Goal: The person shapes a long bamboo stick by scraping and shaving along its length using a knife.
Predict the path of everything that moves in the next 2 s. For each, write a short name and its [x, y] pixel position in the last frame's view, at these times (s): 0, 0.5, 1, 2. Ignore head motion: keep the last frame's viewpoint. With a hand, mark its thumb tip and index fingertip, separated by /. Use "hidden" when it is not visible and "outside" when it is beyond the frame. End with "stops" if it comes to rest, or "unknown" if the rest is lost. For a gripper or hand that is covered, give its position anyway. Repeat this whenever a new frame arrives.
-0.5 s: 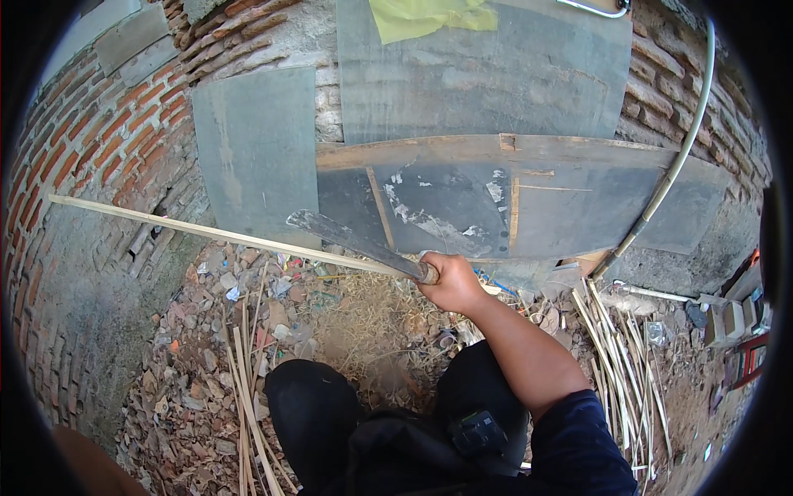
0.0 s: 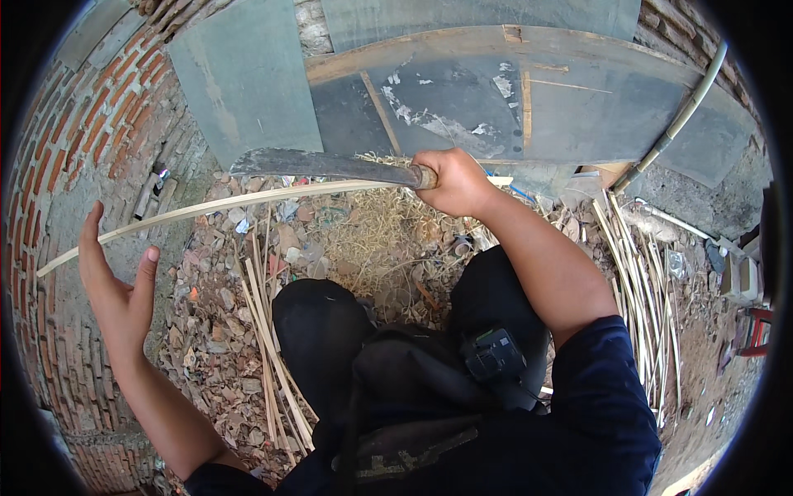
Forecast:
long dark-bladed knife: [338, 166] [332, 200] [324, 252] [334, 215]
long thin bamboo stick: [266, 196] [326, 248] [321, 239] [347, 251]
left hand: [143, 247]/[101, 207] [232, 342]/[222, 354] [294, 375]/[294, 389] [305, 373]/[300, 380]
right hand: [421, 193]/[415, 175] [416, 200]/[407, 185] [402, 240]/[397, 225] [405, 223]/[402, 208]

